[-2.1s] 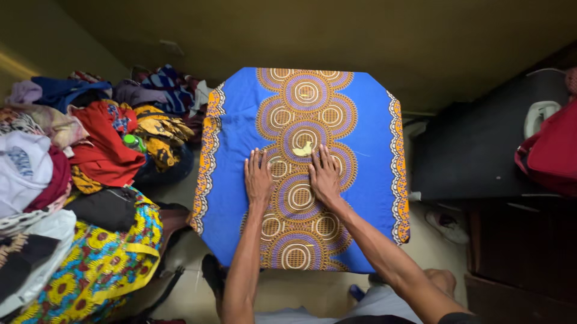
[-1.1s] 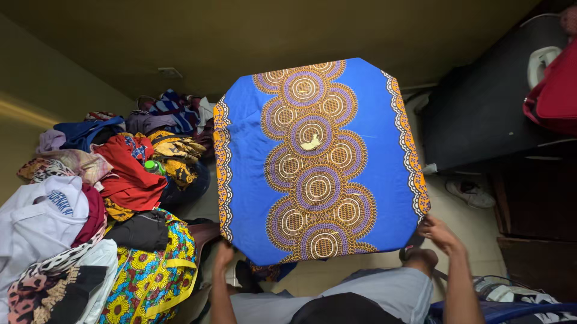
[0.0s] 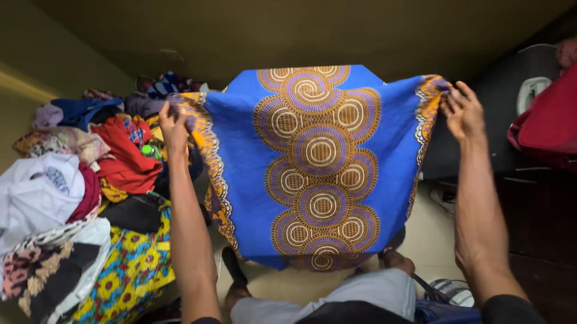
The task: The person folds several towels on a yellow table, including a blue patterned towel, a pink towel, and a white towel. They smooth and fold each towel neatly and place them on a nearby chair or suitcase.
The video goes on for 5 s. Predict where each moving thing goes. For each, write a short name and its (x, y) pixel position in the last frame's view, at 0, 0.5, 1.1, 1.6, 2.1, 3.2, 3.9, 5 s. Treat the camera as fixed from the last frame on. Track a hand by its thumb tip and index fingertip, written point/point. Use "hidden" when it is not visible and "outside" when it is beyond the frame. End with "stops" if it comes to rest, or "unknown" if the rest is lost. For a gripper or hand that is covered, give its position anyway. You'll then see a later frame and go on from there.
blue patterned cloth: (316, 167) (315, 159) (313, 157) (313, 157) (313, 157) (314, 168) (313, 158) (309, 131)
left hand: (184, 108)/(170, 100) (230, 174)/(217, 163) (289, 120)/(282, 105) (303, 117)/(300, 102) (273, 152)/(270, 137) (294, 259)/(296, 247) (285, 125)/(278, 116) (272, 182)/(257, 143)
right hand: (454, 93)/(456, 84) (394, 172)/(408, 166) (340, 118)/(343, 104) (333, 119)/(335, 104) (364, 160)/(368, 148) (339, 259)/(336, 251) (360, 133)/(364, 120) (363, 184)/(364, 151)

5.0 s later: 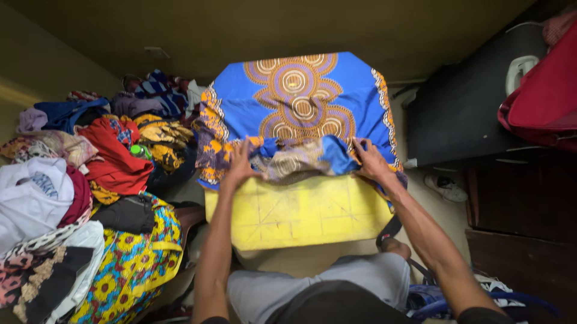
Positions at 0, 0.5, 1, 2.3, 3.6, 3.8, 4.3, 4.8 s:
blue patterned cloth: (299, 121) (298, 145) (302, 147) (299, 132) (302, 152) (302, 154) (299, 144) (302, 147)
left hand: (263, 175)/(246, 135) (249, 192)/(252, 186) (221, 145)/(220, 128) (247, 197)/(249, 186) (242, 140)/(228, 136) (245, 127)/(232, 114) (184, 55)/(166, 40) (250, 81)/(247, 67)
right hand: (355, 172)/(355, 138) (364, 219)/(364, 212) (389, 137)/(392, 129) (340, 193)/(343, 184) (363, 124)/(373, 110) (358, 115)/(367, 96) (393, 57)/(387, 55) (352, 92)/(356, 76)

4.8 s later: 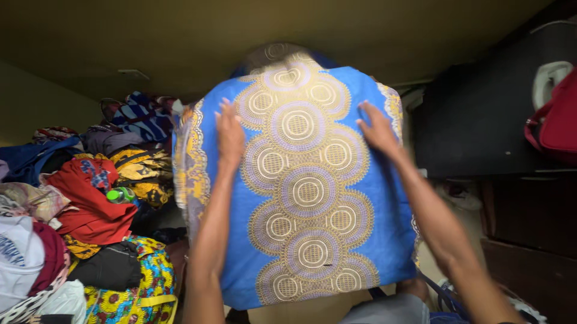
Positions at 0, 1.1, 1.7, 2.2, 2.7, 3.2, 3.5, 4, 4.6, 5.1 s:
blue patterned cloth: (302, 184) (302, 188) (302, 188) (302, 191) (304, 184) (297, 203) (304, 213) (300, 177) (298, 164) (298, 164)
left hand: (236, 118)/(232, 102) (297, 231)/(293, 213) (268, 280)/(266, 274) (306, 302)/(320, 285) (224, 291)/(228, 282) outside/(191, 312) outside (156, 178)/(151, 161) (270, 223)/(276, 206) (221, 243)/(235, 215)
right hand: (357, 121)/(361, 102) (329, 237)/(329, 217) (343, 304)/(353, 276) (348, 307)/(344, 300) (367, 280)/(363, 268) (430, 293)/(423, 283) (463, 323)/(454, 321) (456, 153)/(466, 135) (329, 252)/(311, 223) (375, 237)/(367, 209)

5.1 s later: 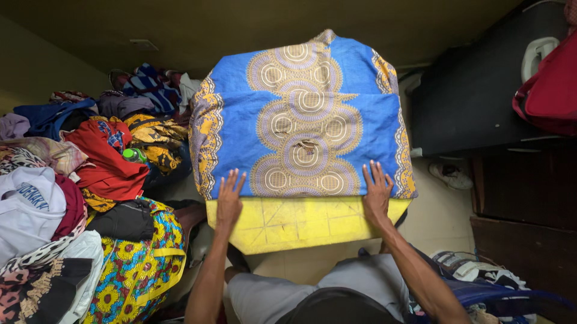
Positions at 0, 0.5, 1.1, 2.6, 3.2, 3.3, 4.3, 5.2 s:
blue patterned cloth: (302, 121) (306, 124) (308, 154) (296, 121) (298, 122) (298, 122) (309, 165) (301, 141)
left hand: (230, 196)/(243, 171) (230, 204)/(240, 187) (225, 251)/(235, 238) (180, 133)/(176, 127) (279, 182)/(283, 162) (271, 175)/(278, 156) (186, 183)/(189, 174) (260, 152)/(252, 138)
right hand: (371, 192)/(365, 166) (389, 197)/(380, 173) (424, 222)/(412, 216) (400, 113)/(415, 101) (361, 162)/(355, 141) (365, 164)/(358, 141) (427, 165)/(420, 162) (355, 141)/(359, 125)

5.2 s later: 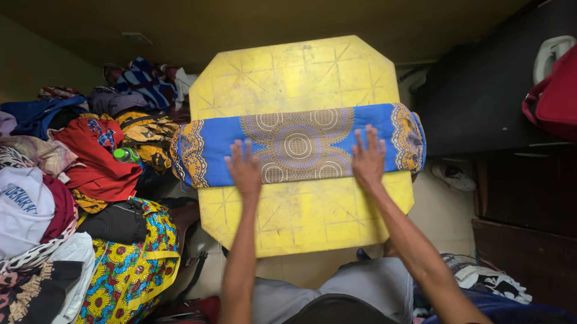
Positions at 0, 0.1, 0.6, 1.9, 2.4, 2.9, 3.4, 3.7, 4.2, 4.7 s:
blue patterned cloth: (298, 146) (298, 146) (298, 146) (284, 170) (250, 187) (315, 169) (319, 167) (317, 172) (308, 173) (291, 184)
left hand: (256, 156)/(247, 142) (228, 157)/(217, 143) (236, 188)/(234, 185) (186, 212)/(186, 206) (186, 218)/(181, 215) (298, 206)/(294, 187) (244, 198)/(234, 193) (229, 203)/(219, 201) (232, 212)/(222, 204) (196, 221)/(189, 215)
right hand: (355, 147)/(360, 130) (376, 140)/(383, 124) (341, 176)/(332, 154) (187, 174)/(186, 149) (186, 147)/(184, 146) (320, 154)/(327, 141) (308, 174)/(321, 151) (311, 184)/(313, 167) (236, 171)/(237, 155) (209, 168)/(206, 154)

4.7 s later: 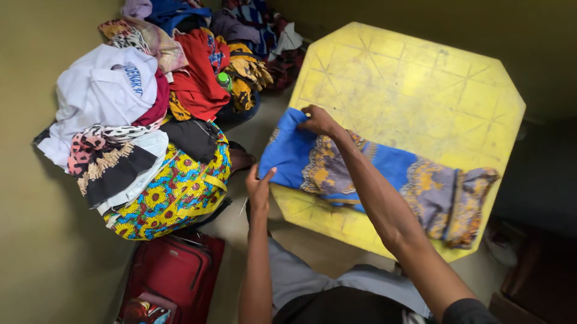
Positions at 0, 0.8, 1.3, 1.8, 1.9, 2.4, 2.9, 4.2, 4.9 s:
blue patterned cloth: (379, 176) (392, 190) (389, 186) (382, 187) (379, 188) (414, 188) (401, 200) (314, 206) outside
left hand: (276, 168)/(269, 160) (381, 207)/(375, 191) (348, 179)/(334, 170) (337, 178)/(335, 169) (335, 178)/(331, 167) (421, 222)/(425, 207) (397, 202)/(377, 186) (288, 196)/(296, 175) outside
right hand: (299, 126)/(300, 111) (458, 194)/(458, 182) (421, 210)/(450, 206) (366, 195)/(375, 182) (357, 195)/(367, 179) (429, 202)/(429, 190) (409, 214)/(426, 212) (342, 221)/(359, 198) outside

